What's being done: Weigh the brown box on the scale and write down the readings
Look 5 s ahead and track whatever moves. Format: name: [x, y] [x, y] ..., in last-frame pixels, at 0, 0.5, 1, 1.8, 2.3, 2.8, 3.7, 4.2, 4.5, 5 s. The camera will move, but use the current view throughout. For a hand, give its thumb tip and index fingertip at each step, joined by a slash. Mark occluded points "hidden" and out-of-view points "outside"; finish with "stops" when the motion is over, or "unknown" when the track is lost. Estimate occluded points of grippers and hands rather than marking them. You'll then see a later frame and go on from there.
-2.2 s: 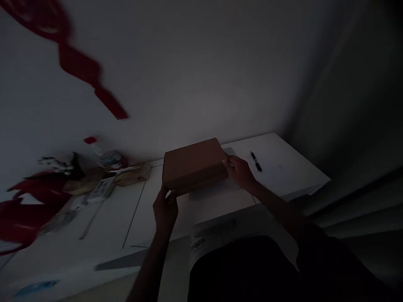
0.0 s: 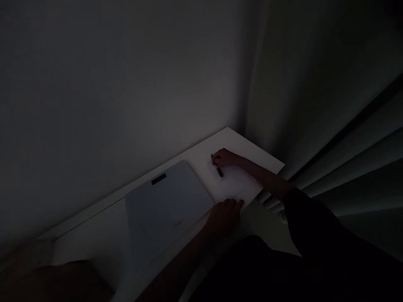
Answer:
brown cardboard box: [60, 284] [60, 284] [60, 284] [60, 284] [60, 284] [60, 284] [60, 284] outside outside [134, 207]
black pen: [217, 166] [215, 158] [218, 150] [218, 149] [224, 152] [215, 165] stops
right hand: [216, 161]/[214, 165] [211, 163]/[214, 158] [208, 152]/[214, 156] [209, 155]/[215, 157] [210, 148]/[215, 151] [216, 158]/[208, 159] [110, 250]/[114, 237] outside/[52, 287] outside/[56, 277] [164, 197]/[164, 177]

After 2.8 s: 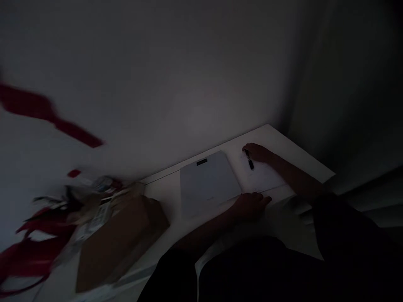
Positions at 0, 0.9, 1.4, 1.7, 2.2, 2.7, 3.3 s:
brown cardboard box: [120, 241] [120, 241] [110, 247] [112, 244] [179, 181] [196, 178] [198, 179]
left hand: [264, 207]/[269, 198] outside unknown
right hand: [251, 153]/[243, 152] [172, 196]/[174, 190] [139, 226]/[146, 206] [144, 220]/[148, 201] [205, 172]/[207, 158] [220, 173]/[220, 161] [225, 167]/[223, 161]

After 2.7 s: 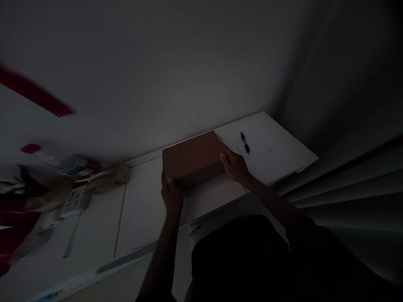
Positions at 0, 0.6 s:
left hand: [169, 176]/[166, 167] [157, 176]/[162, 168]
right hand: [220, 153]/[219, 143] [226, 147]/[222, 143]

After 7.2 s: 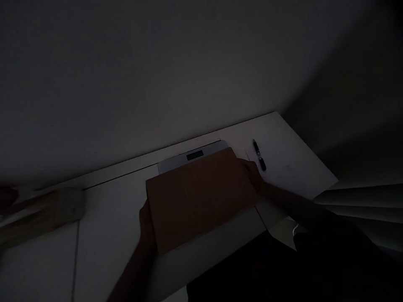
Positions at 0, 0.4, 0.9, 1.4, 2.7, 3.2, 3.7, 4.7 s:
brown cardboard box: [200, 198] [204, 199] [213, 217] [212, 218] outside outside [144, 286] [144, 286]
black pen: [259, 155] [259, 155] [259, 155] [259, 155] [259, 155] [259, 155] [259, 155] [260, 141]
right hand: [235, 162]/[237, 173] [234, 158]/[236, 167] [251, 174]/[233, 158] [252, 180]/[230, 159] [86, 285]/[93, 232] [91, 282]/[99, 231] [228, 176]/[225, 174] [259, 141]/[260, 140]

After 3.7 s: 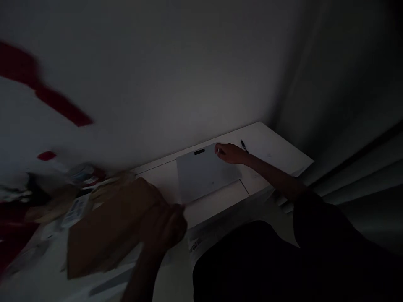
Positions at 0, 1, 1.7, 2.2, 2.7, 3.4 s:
black pen: [244, 148] [244, 139] [253, 138] [253, 138] stops
left hand: [177, 216]/[180, 204] [260, 184]/[265, 179] stops
right hand: [217, 154]/[216, 155] [243, 138]/[244, 138] [241, 140]/[245, 143] stops

